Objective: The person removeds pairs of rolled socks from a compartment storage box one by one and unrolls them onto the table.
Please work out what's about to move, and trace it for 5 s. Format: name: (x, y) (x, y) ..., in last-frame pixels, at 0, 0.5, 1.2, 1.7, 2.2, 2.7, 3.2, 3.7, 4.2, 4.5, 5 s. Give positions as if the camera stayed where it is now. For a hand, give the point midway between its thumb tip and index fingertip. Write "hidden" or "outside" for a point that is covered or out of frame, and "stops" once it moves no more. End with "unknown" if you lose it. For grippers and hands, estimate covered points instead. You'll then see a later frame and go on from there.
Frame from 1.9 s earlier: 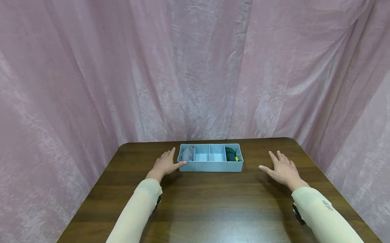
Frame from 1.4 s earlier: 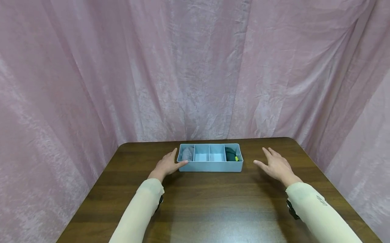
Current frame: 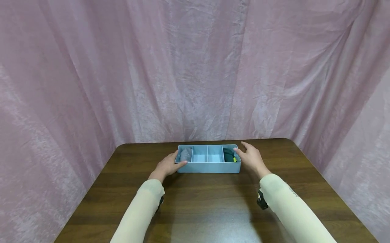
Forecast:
pair of dark green socks with yellow accents: (229, 155) (229, 155) (229, 155) (228, 153) (227, 152) (226, 152) (227, 152) (227, 149) (228, 147) stops
right hand: (236, 145) (231, 147) (229, 150) (227, 152) (227, 156) (228, 157) (227, 158) (227, 155) (229, 147) (231, 145) (233, 143)

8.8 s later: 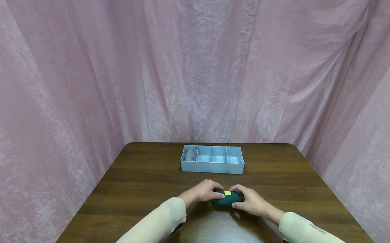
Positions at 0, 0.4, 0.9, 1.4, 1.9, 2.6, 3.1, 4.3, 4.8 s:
pair of dark green socks with yellow accents: (227, 199) (229, 203) (228, 204) (229, 204) (230, 206) (229, 213) stops
left hand: (222, 194) (222, 199) (221, 201) (222, 201) (220, 207) (218, 204) (217, 207) unknown

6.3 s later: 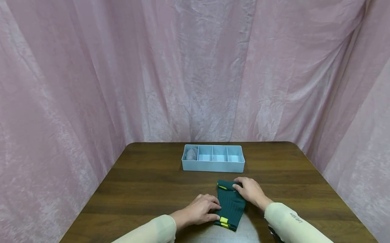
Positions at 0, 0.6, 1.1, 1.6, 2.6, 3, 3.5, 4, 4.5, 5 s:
left hand: (219, 213) (219, 213) (218, 215) (218, 216) (218, 217) (218, 217) (209, 211) (214, 217) (210, 216) (206, 209)
right hand: (231, 184) (227, 184) (230, 178) (231, 179) (231, 181) (233, 183) (238, 187) (234, 187) (238, 190) (241, 192)

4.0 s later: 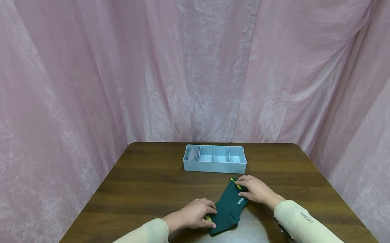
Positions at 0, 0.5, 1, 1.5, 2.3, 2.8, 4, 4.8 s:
left hand: (215, 218) (211, 217) (207, 209) (207, 204) (207, 203) (206, 199) (209, 198) (209, 194)
right hand: (235, 188) (239, 191) (243, 194) (243, 194) (244, 197) (245, 200) (244, 204) (243, 209)

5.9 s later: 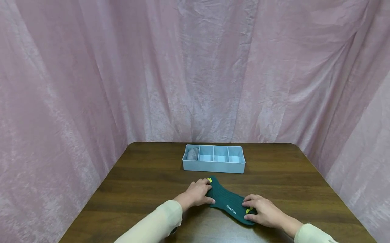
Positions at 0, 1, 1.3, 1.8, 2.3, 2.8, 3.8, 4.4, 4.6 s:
left hand: (212, 194) (213, 189) (216, 192) (218, 195) (220, 194) (222, 193) stops
right hand: (240, 210) (236, 214) (235, 212) (234, 218) (233, 219) (232, 220) (231, 221) (232, 212) (235, 203)

